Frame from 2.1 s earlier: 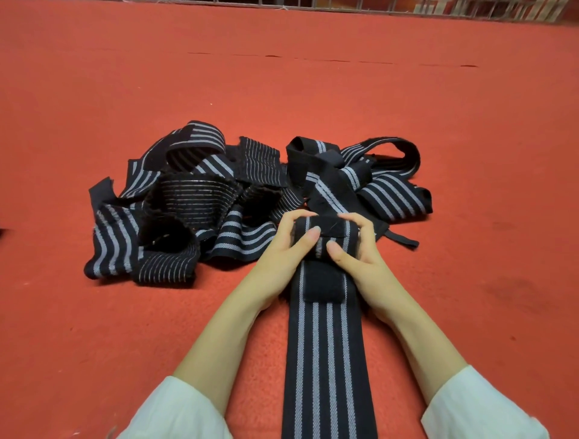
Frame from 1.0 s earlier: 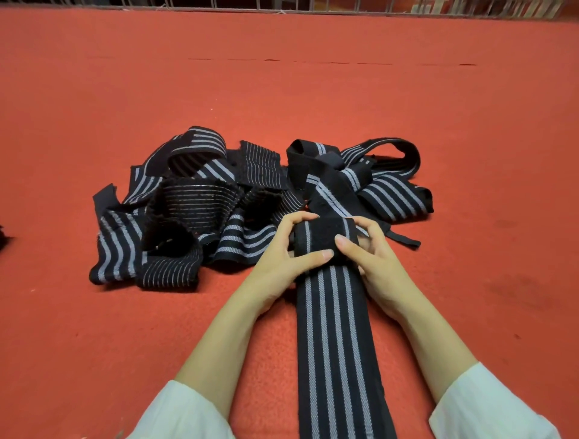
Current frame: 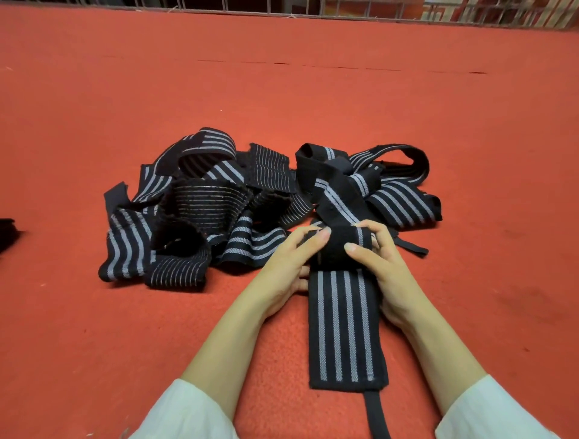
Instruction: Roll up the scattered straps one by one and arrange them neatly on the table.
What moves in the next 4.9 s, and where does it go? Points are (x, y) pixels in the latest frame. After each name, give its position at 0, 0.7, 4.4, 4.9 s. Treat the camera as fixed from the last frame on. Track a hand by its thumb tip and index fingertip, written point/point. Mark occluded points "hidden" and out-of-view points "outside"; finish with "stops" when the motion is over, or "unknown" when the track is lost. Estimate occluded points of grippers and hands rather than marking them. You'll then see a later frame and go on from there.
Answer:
black wrap with wide gray stripes and thumb loop: (340, 248) (337, 253) outside outside
left hand: (327, 235)/(336, 234) (338, 244)/(324, 230) unknown
right hand: (346, 250)/(349, 228) (339, 254)/(343, 222) outside outside

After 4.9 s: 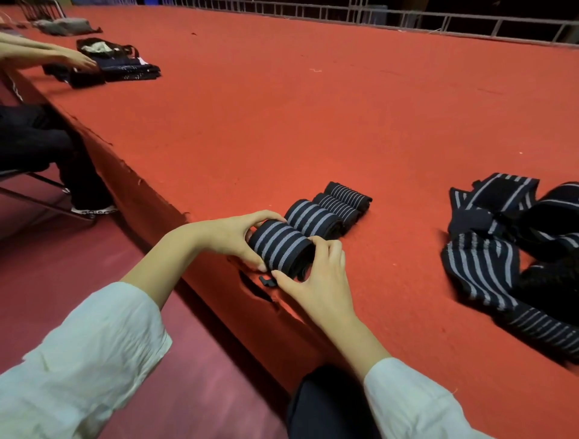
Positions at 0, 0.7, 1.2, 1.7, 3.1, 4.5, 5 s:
black wrap with wide gray stripes and thumb loop: (281, 248) (250, 237) stops
black pinstriped elastic strap: (550, 294) (550, 294) (561, 278) (561, 294) outside outside outside
right hand: (273, 271)/(307, 237) (485, 299)/(493, 264) outside outside outside outside outside

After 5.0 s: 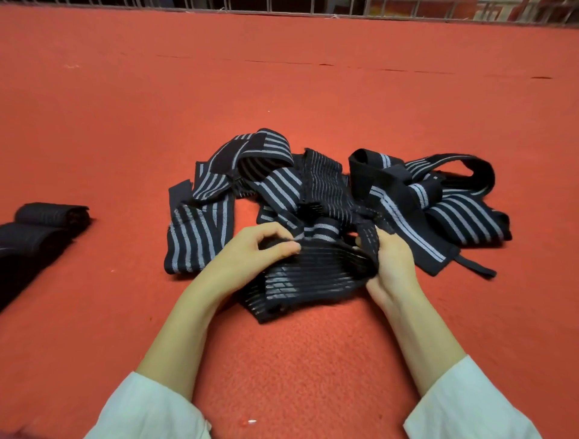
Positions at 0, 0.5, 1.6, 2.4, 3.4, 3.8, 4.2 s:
black pinstriped elastic strap: (312, 272) (316, 269) (328, 249) (335, 252) (340, 266) (321, 262) (317, 270)
black wrap with wide gray stripes and velcro tab: (303, 230) (303, 230) (277, 235) (286, 243) (280, 227) (285, 232) (272, 248)
left hand: (298, 240)/(295, 248) (287, 236)/(285, 246) (287, 240)/(276, 233) (300, 234)/(295, 235) (323, 258)/(318, 237) (281, 219)/(286, 228) (232, 216)/(221, 183)
right hand: (362, 226)/(367, 226) (356, 211)/(350, 217) (335, 237)/(342, 228) (365, 234)/(364, 203) (324, 240)/(322, 237) (317, 248)/(313, 241) (324, 245)/(325, 224)

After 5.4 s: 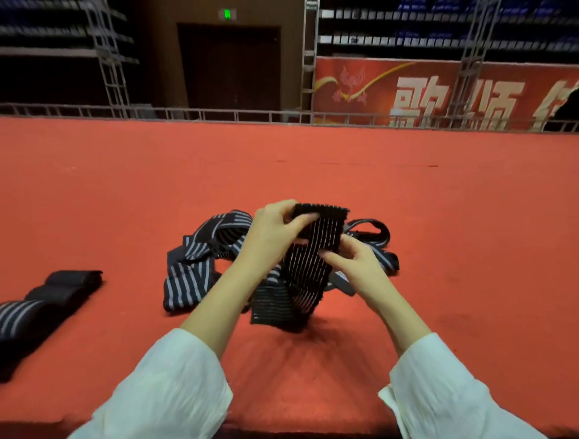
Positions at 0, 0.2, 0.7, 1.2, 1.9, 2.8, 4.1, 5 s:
black pinstriped elastic strap: (308, 262) (298, 238) (292, 281) (337, 357) (336, 373) (338, 355) stops
black pinstriped strap with velcro patch: (279, 242) (279, 242) (279, 242) (279, 242) (279, 242) (296, 244) (285, 250) (301, 234)
left hand: (313, 215)/(314, 221) (307, 147)/(306, 153) (305, 7)/(284, 24) (322, 302)/(313, 299) (317, 299)/(309, 294) (278, 260)/(273, 255) (274, 251)/(276, 257) (293, 261)/(289, 253)
right hand: (319, 253)/(316, 242) (314, 207)/(310, 195) (324, 142)/(309, 126) (341, 316)/(338, 316) (332, 308)/(348, 299) (303, 244)/(297, 247) (278, 269)/(269, 260) (305, 221)/(302, 217)

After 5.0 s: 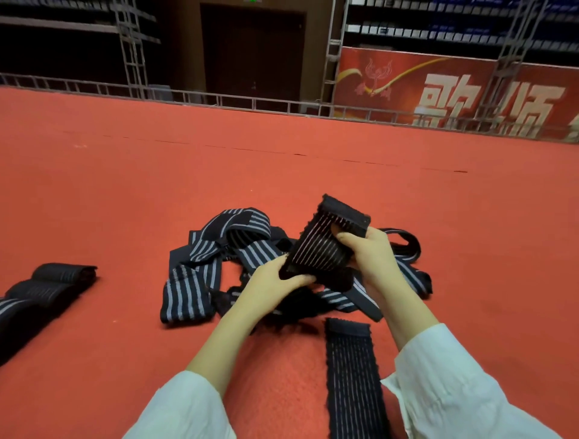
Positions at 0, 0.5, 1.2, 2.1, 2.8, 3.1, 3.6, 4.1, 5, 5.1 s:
black pinstriped elastic strap: (354, 380) (354, 380) (354, 380) (354, 380) (354, 380) (354, 380) (354, 380) (354, 380) (359, 410) (360, 413)
black pinstriped strap with velcro patch: (324, 244) (324, 260) (348, 279) (346, 251) (355, 238) (350, 191) (414, 297) hidden (360, 390) (354, 387)
black pinstriped strap with gray end band: hidden (293, 275) (263, 275) (274, 285) stops
left hand: (315, 278)/(310, 267) (298, 270)/(280, 265) (232, 267)/(234, 268) (331, 275)/(334, 276) (325, 278)/(309, 236) (327, 176)/(320, 162) (388, 24)/(376, 6) unknown
right hand: (333, 232)/(330, 227) (342, 244)/(336, 240) (378, 262)/(376, 261) (352, 255)/(352, 243) (372, 235)/(368, 222) (364, 174)/(362, 156) (410, 143)/(394, 89) unknown

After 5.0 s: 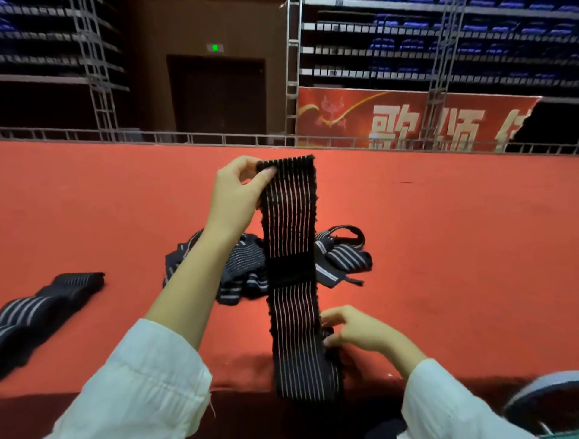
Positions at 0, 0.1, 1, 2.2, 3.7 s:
black pinstriped elastic strap: (332, 372) (334, 375) (340, 413) (331, 375) (339, 329)
black pinstriped strap with velcro patch: (291, 270) (293, 278) (295, 318) (289, 343) (287, 331)
left hand: (271, 169)/(271, 173) (270, 181)/(271, 185) (280, 275)/(282, 274) (305, 304)/(307, 289) (288, 296)/(285, 292)

